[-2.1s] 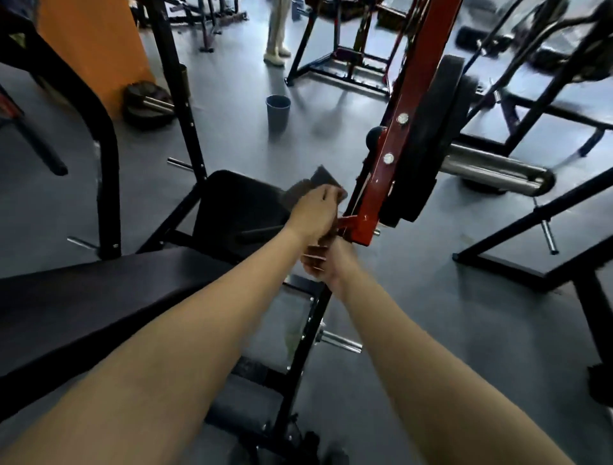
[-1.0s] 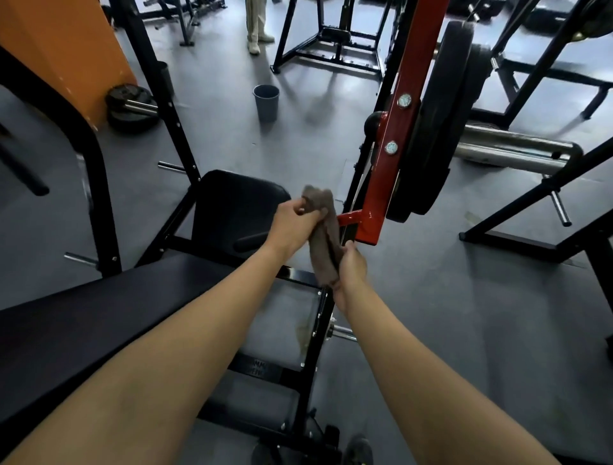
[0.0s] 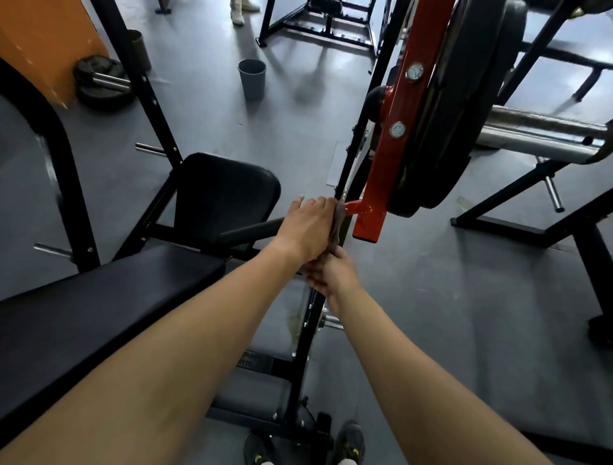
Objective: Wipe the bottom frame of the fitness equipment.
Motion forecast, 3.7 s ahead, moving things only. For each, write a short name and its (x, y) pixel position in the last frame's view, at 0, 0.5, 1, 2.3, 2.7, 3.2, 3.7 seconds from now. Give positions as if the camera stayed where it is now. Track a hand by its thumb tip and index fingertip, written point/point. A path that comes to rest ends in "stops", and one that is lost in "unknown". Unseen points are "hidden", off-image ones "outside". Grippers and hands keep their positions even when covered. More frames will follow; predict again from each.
brown cleaning cloth: (337, 225) (349, 223) (353, 195) (360, 234) (356, 227) (358, 181) (372, 143)
left hand: (331, 225)/(331, 207) (353, 213)/(362, 203) (349, 194)/(368, 192) (353, 232)/(367, 243) (354, 224)/(362, 225) (355, 163)/(363, 187) (373, 140)/(400, 163)
right hand: (321, 255)/(313, 247) (342, 247)/(333, 243) (337, 238)/(326, 245) (374, 253)/(370, 252) (368, 254)/(364, 249) (377, 246)/(373, 246) (392, 251)/(378, 254)

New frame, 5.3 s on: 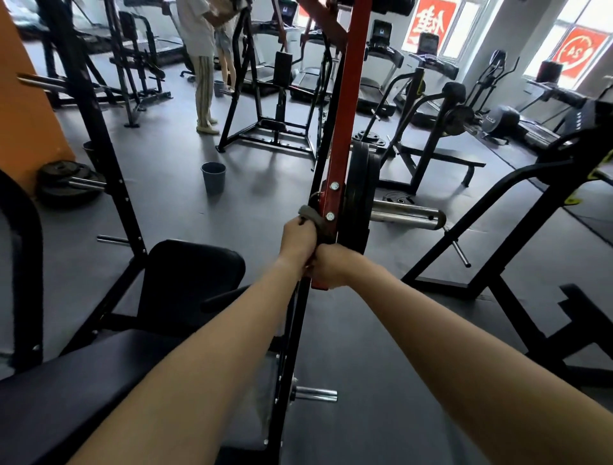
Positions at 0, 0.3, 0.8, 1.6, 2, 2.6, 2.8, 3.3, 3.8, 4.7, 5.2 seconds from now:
brown cleaning cloth: (314, 220) (316, 174) (332, 171) (337, 126) (340, 116) (331, 140) (333, 137) (335, 100) (351, 51) (335, 99) (335, 74)
left hand: (312, 222)/(326, 224) (312, 171)/(325, 175) (333, 179)/(341, 186) (345, 130)/(353, 132) (341, 113)/(352, 114) (332, 151)/(334, 159) (333, 149)/(336, 157) (346, 101)/(347, 114) (351, 56)/(356, 61) (341, 108)/(349, 114) (336, 88)/(345, 88)
right hand: (308, 272)/(313, 274) (329, 217)/(329, 227) (353, 162)/(349, 166) (345, 124)/(346, 100) (341, 139)/(344, 88) (345, 142)/(352, 88) (344, 141)/(350, 89) (354, 92)/(357, 80) (364, 51)/(362, 57) (363, 48)/(359, 70) (361, 39)/(361, 54)

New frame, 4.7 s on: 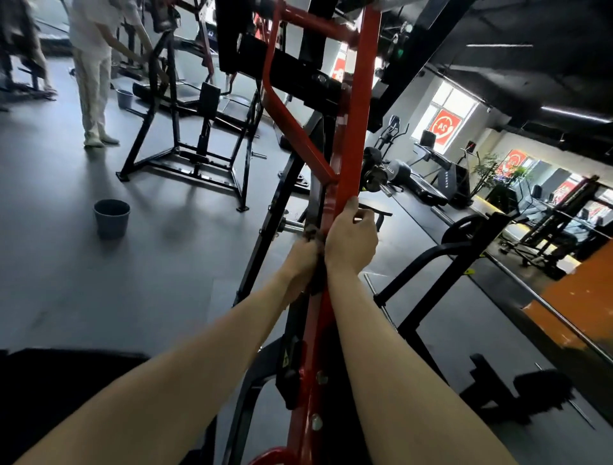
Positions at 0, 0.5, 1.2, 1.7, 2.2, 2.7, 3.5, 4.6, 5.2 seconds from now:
brown cleaning cloth: (312, 235) (313, 205) (308, 241) (302, 298) (303, 279) (288, 314) (280, 389) (275, 432) outside
left hand: (319, 247)/(330, 257) (315, 223)/(326, 225) (324, 237)/(313, 229) (298, 302)/(298, 291) (308, 296)/(309, 292) (289, 330)/(299, 328) (271, 395)/(282, 397) (275, 415)/(288, 417) (294, 448)/(303, 452)
right hand: (359, 200)/(347, 215) (356, 188)/(350, 195) (351, 187)/(353, 196) (337, 203)/(359, 193) (314, 270)/(315, 245) (288, 322)/(282, 323) (301, 340)/(290, 344) (281, 390)/(250, 391) outside

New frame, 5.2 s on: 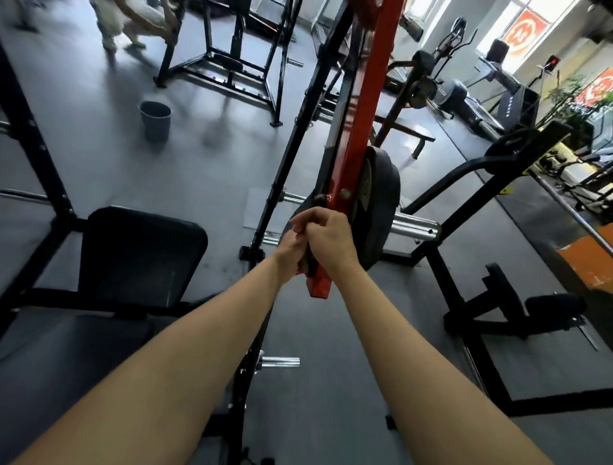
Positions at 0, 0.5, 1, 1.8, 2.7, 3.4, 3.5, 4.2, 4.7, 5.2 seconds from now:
brown cleaning cloth: (306, 261) (308, 306) (331, 364) (419, 352) (335, 290) (328, 240) (326, 235) (313, 222) (317, 216) (306, 225)
left hand: (319, 242)/(325, 243) (304, 294)/(315, 300) (349, 349)/(344, 380) (430, 339)/(418, 340) (329, 293)/(328, 291) (319, 248)/(316, 245) (316, 243)/(318, 237) (306, 236)/(300, 236) (314, 224)/(307, 224) (307, 230)/(299, 228)
right hand: (316, 237)/(295, 230) (344, 319)/(329, 314) (343, 367)/(333, 338) (414, 340)/(412, 327) (346, 279)/(340, 277) (341, 231)/(333, 233) (335, 227)/(328, 227) (318, 208)/(309, 196) (323, 204)/(315, 195) (312, 215)/(299, 208)

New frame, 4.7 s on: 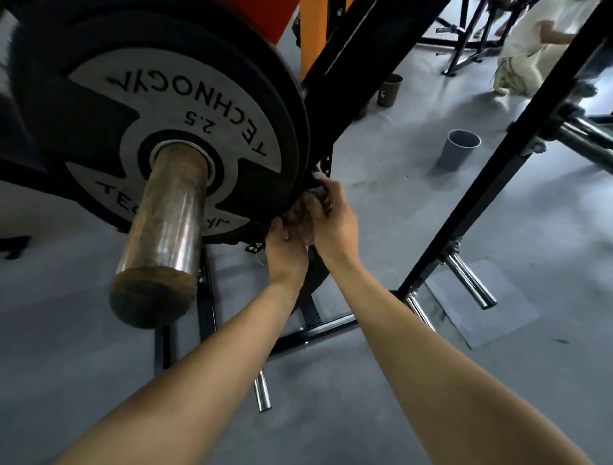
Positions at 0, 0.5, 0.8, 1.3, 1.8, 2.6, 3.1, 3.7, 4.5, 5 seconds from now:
brown cleaning cloth: (306, 213) (318, 232) (321, 235) (325, 250) (316, 248) (280, 224) (288, 231) (304, 207) (325, 232) (321, 231)
left hand: (293, 219)/(296, 216) (306, 234)/(311, 230) (312, 240)/(314, 233) (318, 254)/(317, 248) (310, 244)/(306, 252) (261, 216)/(265, 199) (275, 225)/(270, 218) (311, 213)/(303, 198) (318, 229)/(305, 222) (310, 217)/(290, 199)
right hand: (314, 196)/(319, 179) (329, 223)/(330, 206) (335, 232)/(334, 216) (338, 248)/(335, 236) (332, 235)/(335, 228) (292, 235)/(293, 229) (309, 240)/(308, 235) (313, 236)/(312, 213) (324, 245)/(337, 222) (348, 210)/(342, 200)

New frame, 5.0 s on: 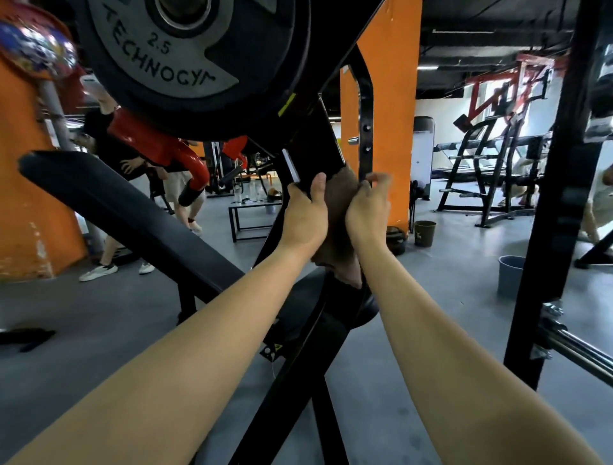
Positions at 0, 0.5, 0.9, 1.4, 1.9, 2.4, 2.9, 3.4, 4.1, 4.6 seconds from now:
brown cleaning cloth: (339, 225) (336, 234) (337, 247) (340, 261) (340, 283) (345, 320) (342, 342) (332, 294) (324, 378) (316, 379)
left hand: (321, 170)/(303, 180) (318, 172)/(299, 177) (317, 175)/(302, 179) (316, 177)/(303, 181) (318, 187)/(319, 197) (325, 271)/(330, 276) (327, 287)/(327, 286) (326, 291)/(327, 292) (296, 351)/(306, 344) (309, 362)/(303, 343)
right hand: (370, 187)/(363, 180) (368, 178)/(342, 202) (374, 188)/(358, 198) (378, 207)/(366, 215) (370, 230)/(367, 232) (360, 267)/(360, 268) (363, 284)/(360, 277) (337, 293)/(337, 256) (292, 331)/(314, 331) (304, 332)/(309, 318)

